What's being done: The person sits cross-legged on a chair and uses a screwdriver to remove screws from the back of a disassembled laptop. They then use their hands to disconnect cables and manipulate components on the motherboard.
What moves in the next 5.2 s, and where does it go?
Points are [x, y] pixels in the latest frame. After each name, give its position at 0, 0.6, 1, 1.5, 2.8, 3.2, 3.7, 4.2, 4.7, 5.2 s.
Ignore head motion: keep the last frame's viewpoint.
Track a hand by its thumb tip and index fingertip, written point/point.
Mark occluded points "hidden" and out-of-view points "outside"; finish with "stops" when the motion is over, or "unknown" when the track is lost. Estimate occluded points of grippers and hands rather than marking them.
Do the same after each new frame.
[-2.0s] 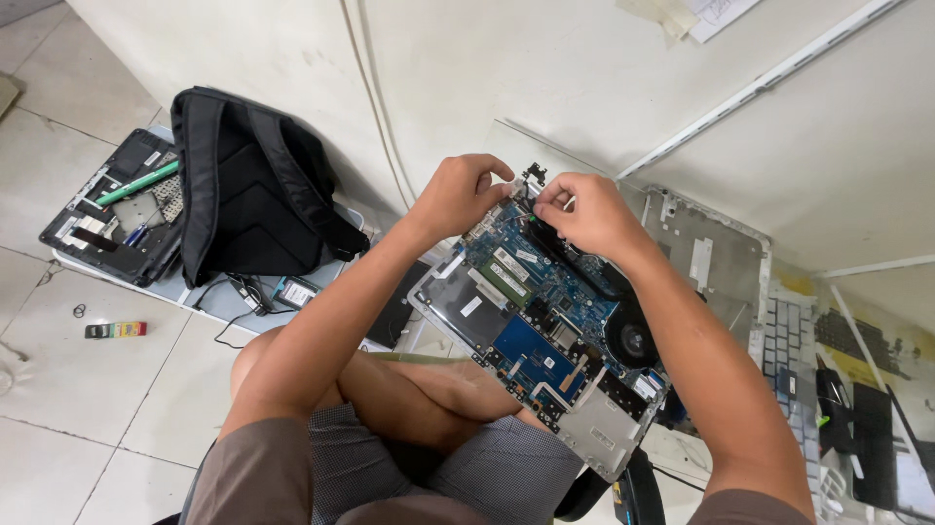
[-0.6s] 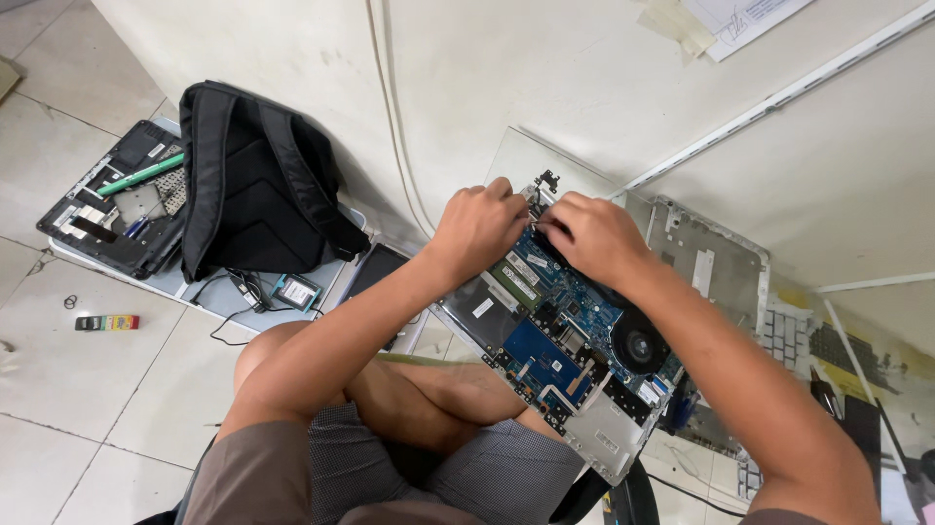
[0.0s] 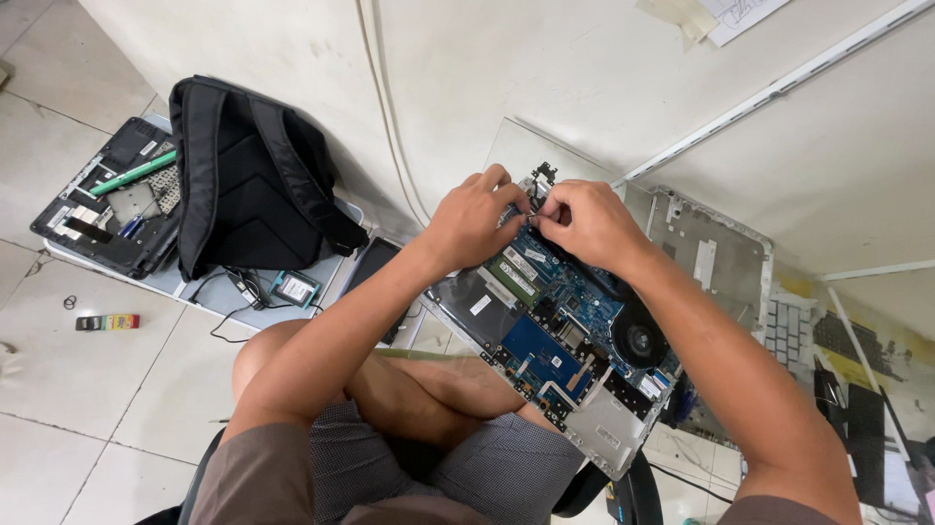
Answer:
right hand: [535, 222]/[544, 215] [536, 223]/[541, 221] [544, 208]/[534, 205] [541, 213]/[533, 217] [526, 210]/[537, 210] [520, 214]/[534, 213] [555, 217]/[545, 210] [541, 221]/[549, 219] [541, 218]/[551, 218] [548, 212]/[542, 208]

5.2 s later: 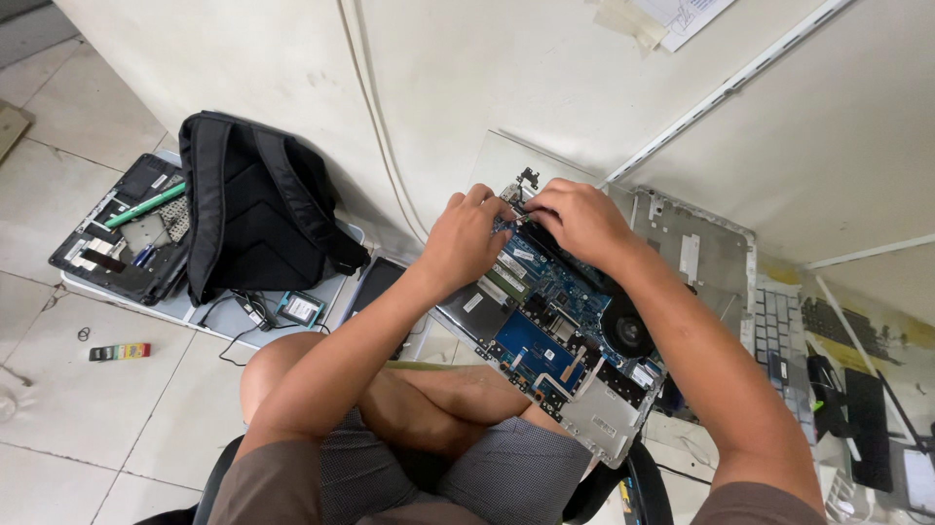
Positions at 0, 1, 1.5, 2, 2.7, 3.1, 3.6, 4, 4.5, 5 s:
left hand: [506, 232]/[506, 218] [509, 220]/[498, 222] [521, 219]/[506, 214] [514, 221]/[512, 209] [513, 236]/[515, 225] [504, 226]/[506, 222] [504, 231]/[506, 226] [505, 231]/[507, 226] [505, 231]/[506, 226] [516, 228]/[502, 231]
right hand: [533, 214]/[527, 210] [536, 215]/[531, 217] [537, 210]/[535, 210] [539, 208]/[531, 203] [530, 200]/[528, 216] [530, 197]/[536, 213] [521, 196]/[533, 213] [523, 204]/[534, 212] [524, 213]/[535, 220] [536, 221]/[529, 215]

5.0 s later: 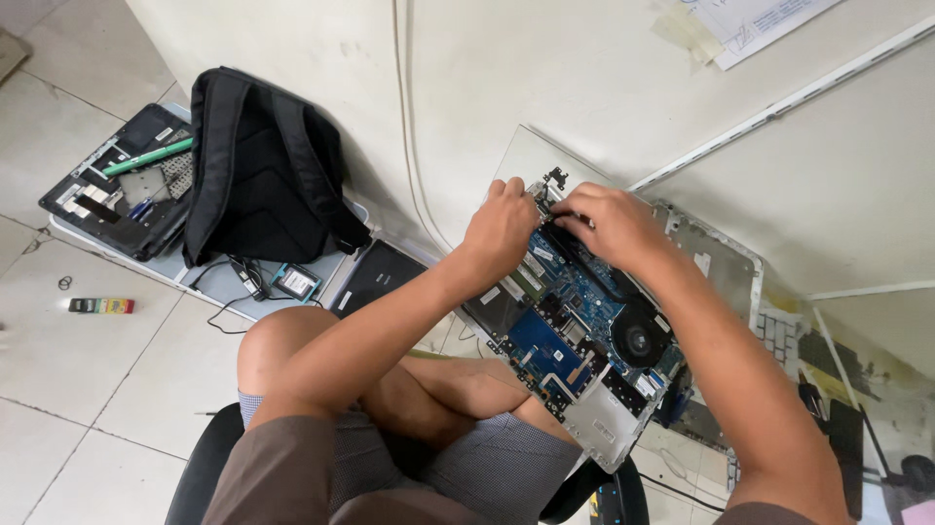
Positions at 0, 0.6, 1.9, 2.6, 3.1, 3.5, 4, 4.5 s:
thin black laptop cable: [548, 214] [551, 216] [551, 218] [544, 214] [550, 220] [544, 216] [540, 200] [535, 201]
left hand: [538, 225]/[523, 227] [542, 219]/[524, 218] [543, 238]/[537, 224] [541, 240]/[535, 226] [541, 239]/[535, 225] [538, 239]/[532, 223] [525, 207]/[525, 197] [522, 205]/[522, 202]
right hand: [562, 221]/[555, 214] [565, 214]/[560, 210] [560, 217]/[555, 217] [550, 214]/[553, 229] [557, 213]/[557, 215] [548, 214]/[557, 221] [560, 199]/[558, 199] [541, 196]/[551, 196]

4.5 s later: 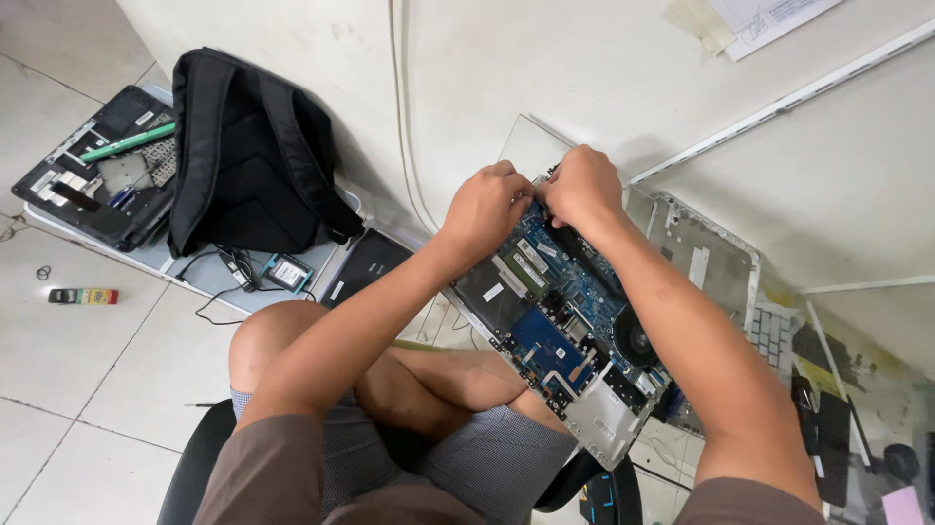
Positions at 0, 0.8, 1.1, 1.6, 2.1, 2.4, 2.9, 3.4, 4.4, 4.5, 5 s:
thin black laptop cable: [538, 194] [554, 203] stops
left hand: [524, 198]/[524, 195] [543, 195]/[540, 195] [548, 185]/[545, 184] [540, 183]/[550, 185] [539, 181]/[551, 181] [537, 181]/[545, 180] [544, 184]/[552, 179] [545, 177]/[555, 178] [532, 176]/[542, 178] [537, 178]/[543, 180] [550, 198]/[550, 179]
right hand: [544, 189]/[554, 188] [557, 209]/[569, 216] [557, 208]/[571, 217] [570, 206]/[567, 200] [564, 211]/[557, 204] [562, 215]/[561, 208] [563, 215]/[560, 203] [564, 214]/[564, 206] stops

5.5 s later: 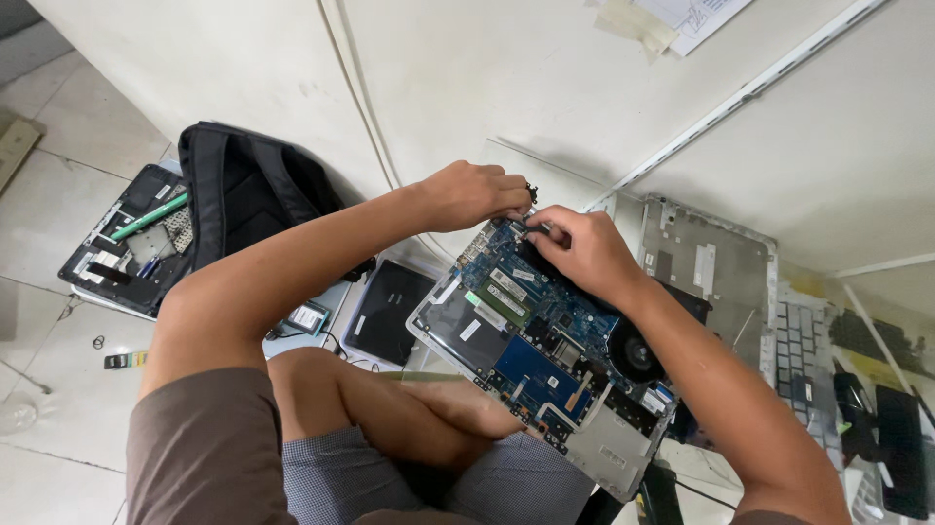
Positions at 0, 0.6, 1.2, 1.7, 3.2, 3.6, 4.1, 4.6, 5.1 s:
thin black laptop cable: [524, 225] [517, 223] [519, 221] [512, 219] [513, 238] [512, 238] [517, 232] [515, 236] [510, 237]
left hand: [520, 218]/[511, 208] [514, 219]/[505, 211] [515, 216]/[511, 210] [516, 217]/[511, 211] [503, 256]/[505, 248] stops
right hand: [537, 240]/[529, 228] [523, 235]/[527, 238] [520, 227]/[532, 229] [520, 228]/[534, 239] [530, 231]/[526, 228] [534, 222]/[516, 219] [527, 210]/[524, 209] [524, 227]/[520, 229] [527, 219]/[540, 231]

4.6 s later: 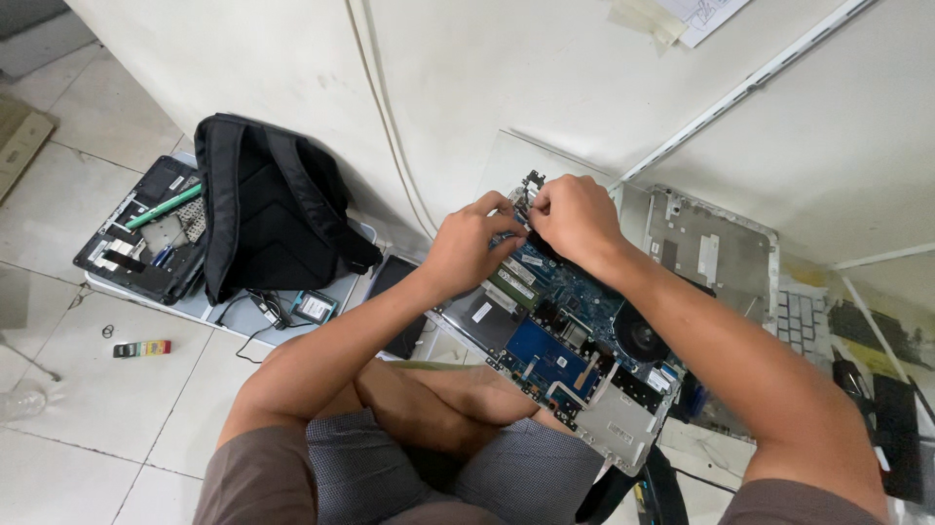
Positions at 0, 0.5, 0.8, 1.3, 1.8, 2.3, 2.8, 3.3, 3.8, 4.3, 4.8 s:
thin black laptop cable: [527, 222] [521, 224] [523, 225] [527, 222] [529, 227] [528, 226] [547, 210] [549, 218] [578, 237] stops
left hand: [516, 243]/[518, 236] [517, 243]/[518, 238] [516, 243]/[519, 238] [517, 244]/[519, 237] [517, 246]/[524, 239] [506, 243]/[525, 240] [523, 211]/[534, 198] [531, 213]/[529, 203] [546, 174]/[543, 149] [479, 314]/[453, 284] [457, 324]/[439, 295]
right hand: [536, 214]/[532, 216] [539, 206]/[552, 217] [531, 213]/[548, 235] [540, 201]/[548, 227] [525, 205]/[529, 217] [546, 216]/[536, 222] [566, 202]/[553, 200] [552, 238]/[548, 217] [757, 337]/[753, 317] [626, 494]/[664, 440] [673, 462]/[691, 428]

